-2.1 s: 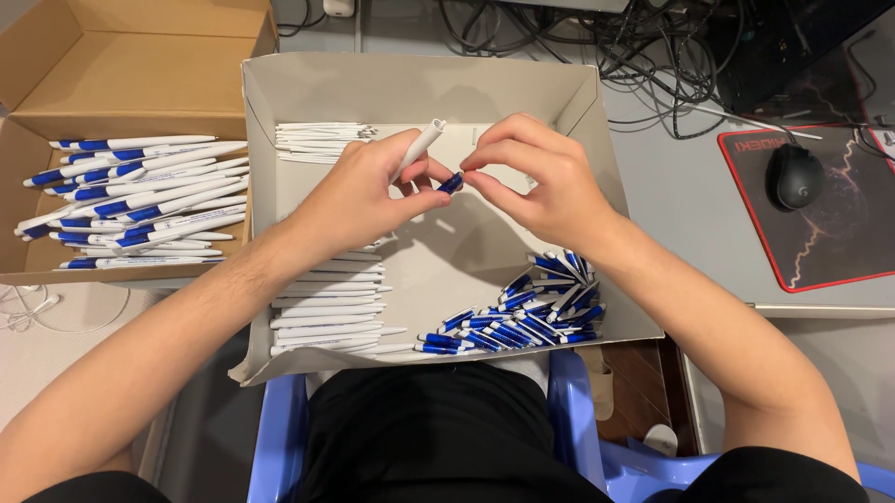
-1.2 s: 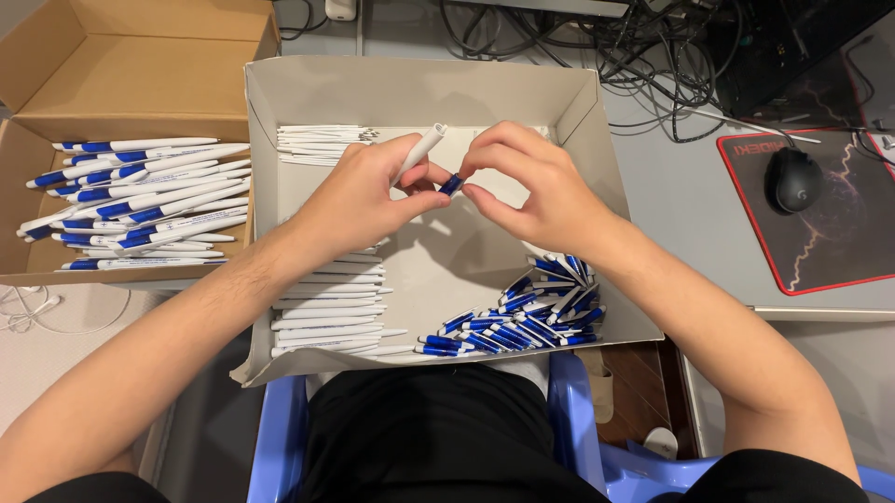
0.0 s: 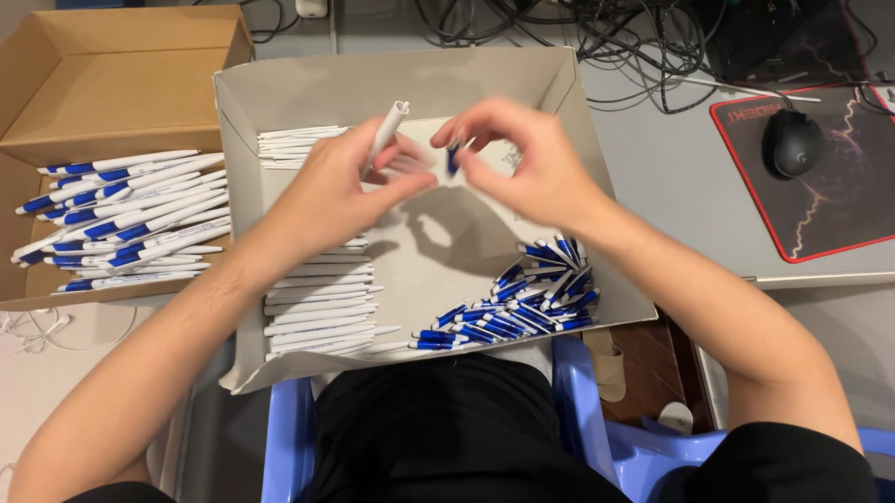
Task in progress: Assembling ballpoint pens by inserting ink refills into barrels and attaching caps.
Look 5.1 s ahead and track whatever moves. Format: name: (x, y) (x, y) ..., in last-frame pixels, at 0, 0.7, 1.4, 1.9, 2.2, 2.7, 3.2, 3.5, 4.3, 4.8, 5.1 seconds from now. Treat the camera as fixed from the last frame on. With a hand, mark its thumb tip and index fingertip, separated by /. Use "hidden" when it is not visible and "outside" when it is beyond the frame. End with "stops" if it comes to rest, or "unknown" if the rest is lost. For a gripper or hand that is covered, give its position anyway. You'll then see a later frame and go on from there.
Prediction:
white pen barrel: (383, 134) (409, 194) (414, 205) (415, 217) (420, 214) (414, 199) (413, 204) (418, 206) (414, 212) stops
blue pen cap with white clip: (453, 159) (462, 182) (458, 193) (460, 204) (453, 206) (458, 189) (452, 195) (451, 195) (450, 201) (452, 209) (452, 211)
left hand: (434, 182)/(381, 172) (401, 201)/(412, 207) (410, 207)/(409, 220) (416, 224)/(411, 228) (422, 224)/(431, 215) (423, 207)/(424, 196) (422, 212)/(433, 192) (430, 216)/(434, 205) (433, 224)/(438, 202) (417, 212)/(414, 227) (431, 234)/(431, 209)
right hand: (456, 154)/(450, 142) (468, 186)/(455, 179) (461, 195)/(449, 194) (461, 207)/(442, 192) (461, 209)/(460, 204) (460, 205)/(446, 182) (462, 193)/(458, 203) (464, 182)/(470, 211) (462, 196)/(466, 217) (463, 212)/(452, 197) (462, 200)/(468, 219)

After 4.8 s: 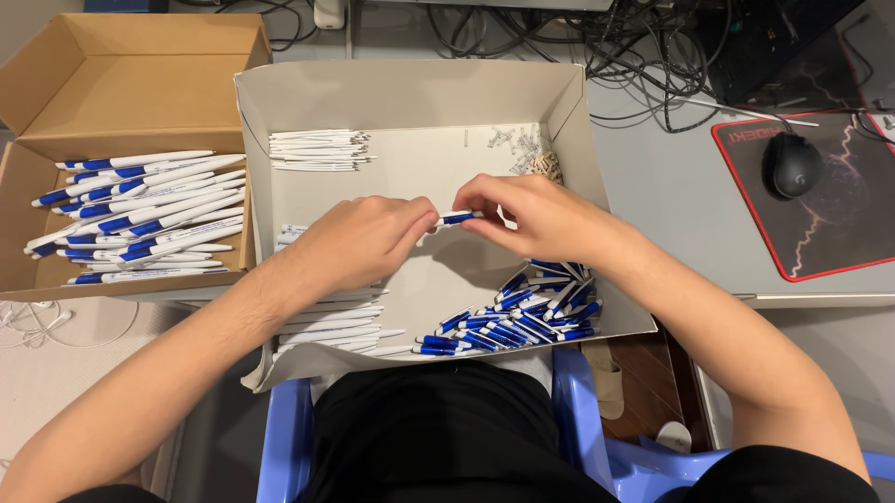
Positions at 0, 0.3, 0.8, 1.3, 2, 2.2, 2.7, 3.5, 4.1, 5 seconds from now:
white pen barrel: (428, 224) (422, 224) (433, 226) (430, 230) (429, 229) (441, 226) (429, 218) (436, 226) (430, 215) (301, 155)
blue pen cap with white clip: (459, 218) (458, 220) (464, 223) (463, 227) (459, 223) (462, 226) (470, 210) (468, 219) (467, 203) (259, 76)
left hand: (425, 219)/(421, 235) (438, 241)/(439, 218) (430, 223)/(427, 235) (441, 239)/(442, 229) (439, 242)/(433, 232) (440, 230)/(428, 245) (433, 229)/(445, 210) (424, 221)/(413, 255) (430, 222)/(430, 236) (304, 140)/(250, 32)
right hand: (469, 221)/(459, 206) (469, 209)/(474, 228) (466, 232)/(461, 216) (469, 213)/(481, 237) (469, 216)/(475, 229) (464, 218)/(474, 231) (468, 216)/(458, 209) (469, 227)/(458, 218) (467, 211)/(455, 196) (506, 178)/(483, 161)

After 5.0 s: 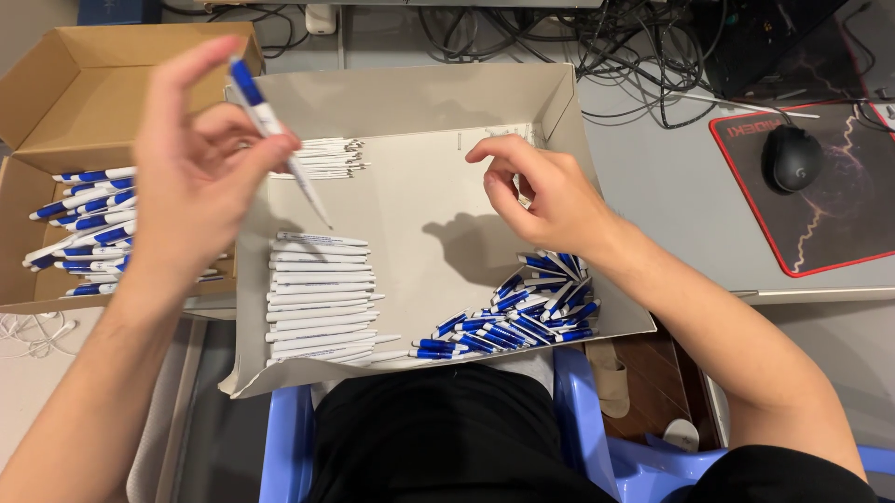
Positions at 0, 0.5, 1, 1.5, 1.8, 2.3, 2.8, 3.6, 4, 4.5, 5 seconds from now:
white pen barrel: (291, 162) (266, 166) (445, 202) (430, 226) (454, 197) (462, 217) (464, 208) (471, 226) (470, 211) (471, 206) (468, 215)
blue pen cap with white clip: (246, 84) (167, 101) (368, 182) (383, 192) (391, 197) (414, 222) (417, 231) (424, 248) (414, 217) (406, 222) (414, 217)
left hand: (295, 147)/(236, 40) (236, 137)/(141, 94) (414, 197)/(363, 178) (391, 135)/(424, 136) (441, 236)/(427, 191) (413, 240)/(422, 218) (418, 222)/(382, 234) (401, 258)/(436, 233) (406, 239)/(424, 208) (405, 240)/(421, 212) (402, 216)/(412, 249)
right hand: (500, 179)/(476, 163) (480, 183)/(464, 180) (463, 222)/(474, 210) (462, 232)/(466, 226) (492, 201)/(495, 198) (492, 221)/(489, 217) (495, 200)/(482, 208) (489, 223)/(483, 219) (494, 216)/(491, 209) (496, 202)/(501, 200) (498, 205)/(495, 198)

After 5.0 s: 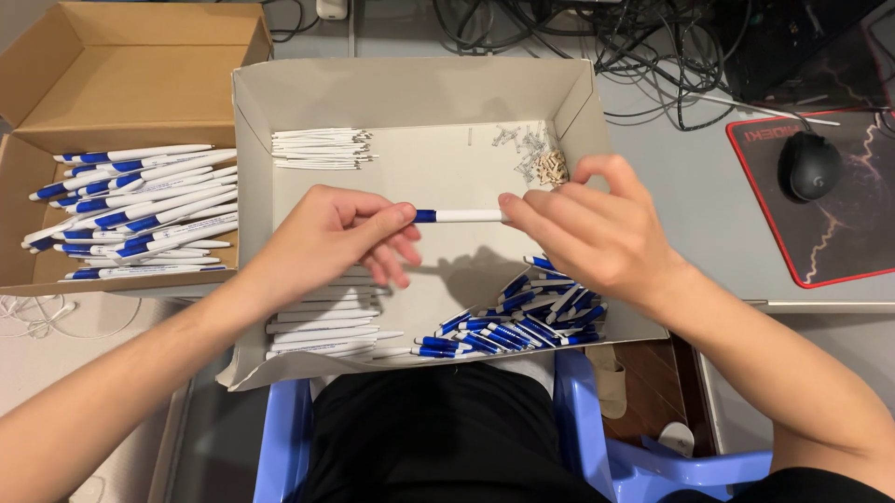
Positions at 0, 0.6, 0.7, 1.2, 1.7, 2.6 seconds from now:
white pen barrel: (480, 215) (498, 205) (494, 217) (501, 196) (487, 212) (501, 204)
blue pen cap with white clip: (424, 215) (429, 218) (432, 237) (429, 190) (425, 225) (417, 228)
left hand: (411, 213)/(420, 247) (393, 235)/(435, 212) (398, 251)/(438, 234) (379, 215)/(406, 176) (410, 227)/(434, 223) (388, 241)/(428, 211)

